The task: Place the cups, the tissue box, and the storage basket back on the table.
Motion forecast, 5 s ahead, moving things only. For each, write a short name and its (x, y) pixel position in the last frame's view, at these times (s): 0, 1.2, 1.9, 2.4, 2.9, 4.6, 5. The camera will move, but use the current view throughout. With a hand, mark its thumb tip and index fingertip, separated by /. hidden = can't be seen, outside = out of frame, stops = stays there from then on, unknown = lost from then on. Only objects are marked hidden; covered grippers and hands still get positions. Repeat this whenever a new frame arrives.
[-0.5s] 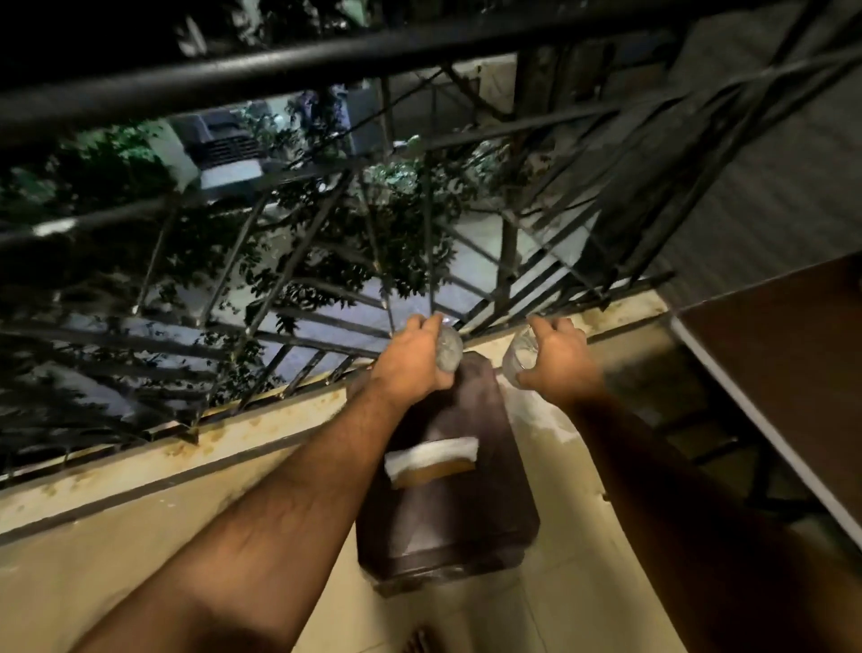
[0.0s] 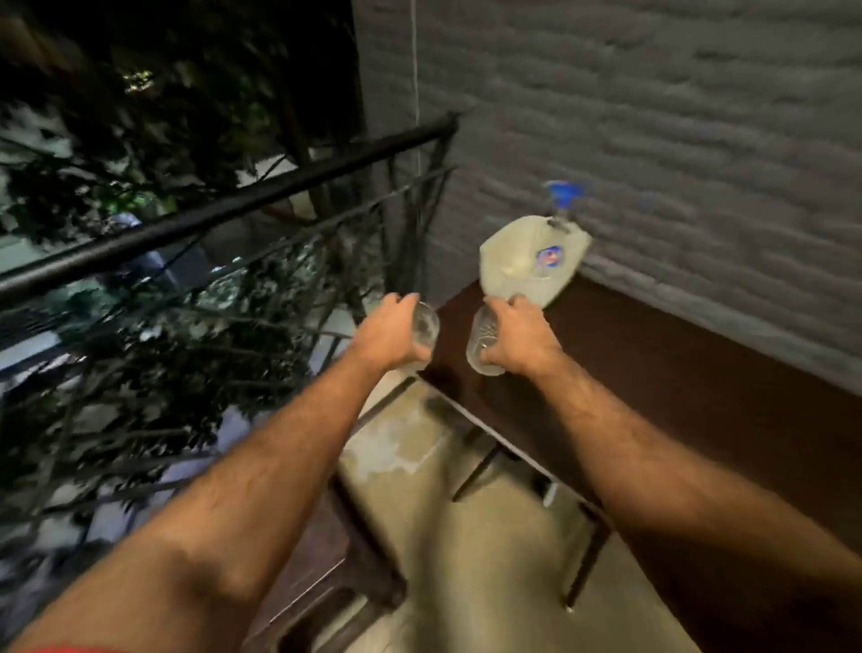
clear drinking glass: (420, 334) (633, 285) (682, 314) (686, 314) (689, 312) hidden hidden
clear drinking glass: (488, 339) (716, 327) (735, 347) (732, 345) (739, 339) hidden hidden
left hand: (429, 353)/(415, 295) (646, 285)/(642, 250) (703, 316)/(688, 285) (708, 316)/(691, 288) (708, 320)/(686, 276) (217, 464)/(201, 456) (249, 545)/(231, 515)
right hand: (481, 356)/(488, 301) (711, 305)/(748, 283) (739, 321)/(766, 313) (737, 319)/(769, 313) (730, 323)/(777, 310) (243, 445)/(244, 423) unknown

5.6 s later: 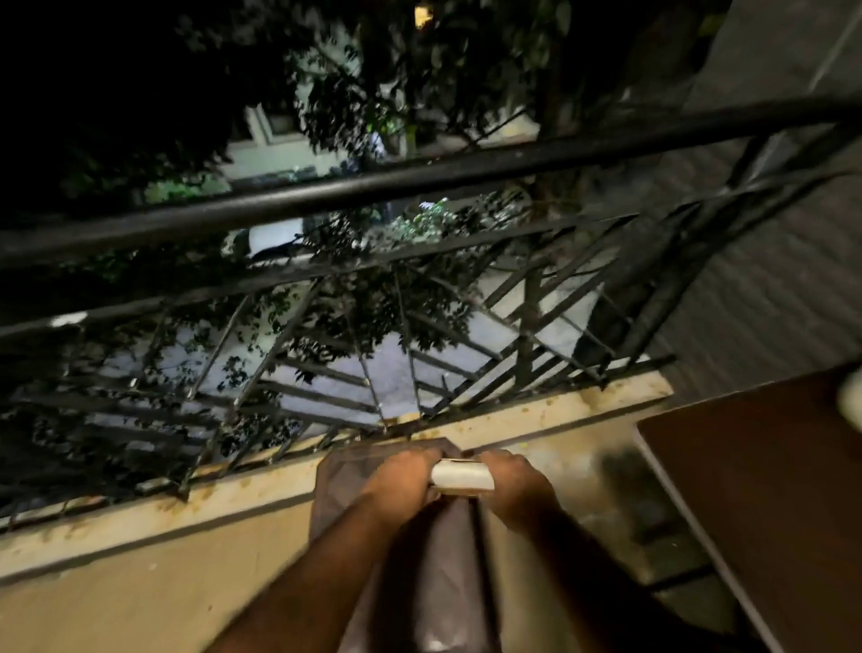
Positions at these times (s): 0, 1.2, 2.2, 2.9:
wooden tissue box with white tissues: (461, 478) hidden hidden outside

